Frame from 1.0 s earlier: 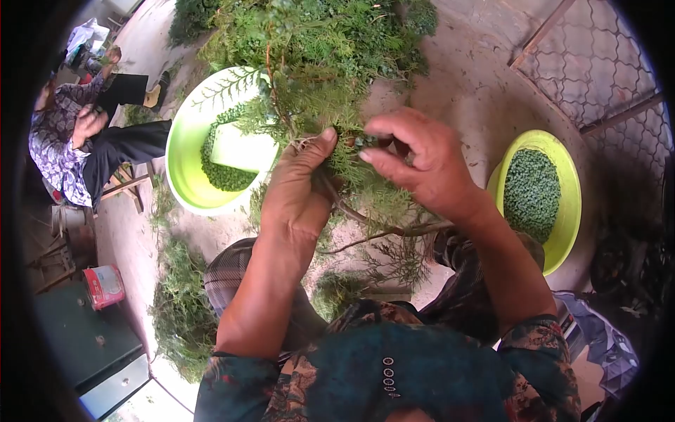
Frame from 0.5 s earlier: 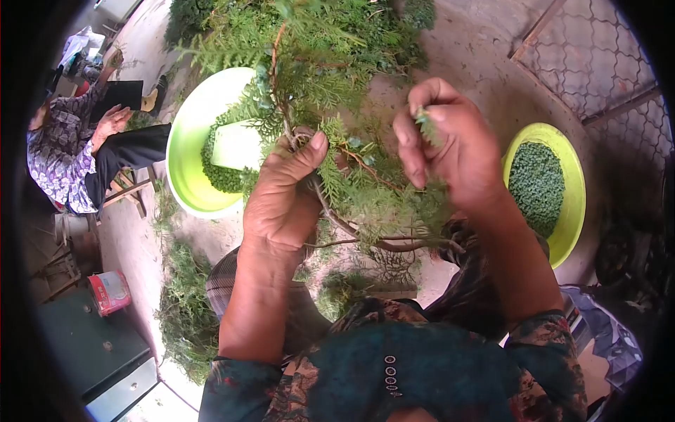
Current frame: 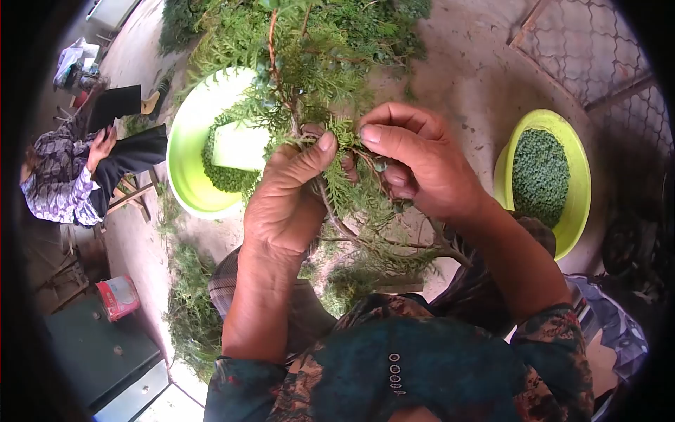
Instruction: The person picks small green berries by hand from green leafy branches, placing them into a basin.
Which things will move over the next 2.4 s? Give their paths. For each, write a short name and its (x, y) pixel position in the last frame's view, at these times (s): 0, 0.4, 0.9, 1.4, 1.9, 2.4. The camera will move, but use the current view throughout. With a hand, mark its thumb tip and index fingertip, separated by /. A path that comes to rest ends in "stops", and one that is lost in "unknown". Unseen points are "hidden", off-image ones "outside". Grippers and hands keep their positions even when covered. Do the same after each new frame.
leafy cypress branch: (311, 158) (288, 156) (282, 156) (273, 169) (279, 170) (235, 170)
handful of small green berries: (384, 166) (442, 102) (421, 134) (397, 169) (412, 163) (424, 157)
left hand: (331, 135)/(329, 127) (290, 120)/(294, 120) (276, 126)/(276, 125) (254, 140)/(269, 125) (258, 143)/(262, 125) (206, 138)/(211, 131)
right hand: (367, 131)/(363, 143) (468, 78)/(449, 85) (415, 117)/(406, 120) (367, 200)/(355, 169) (360, 191)/(365, 204) (435, 109)/(392, 127)

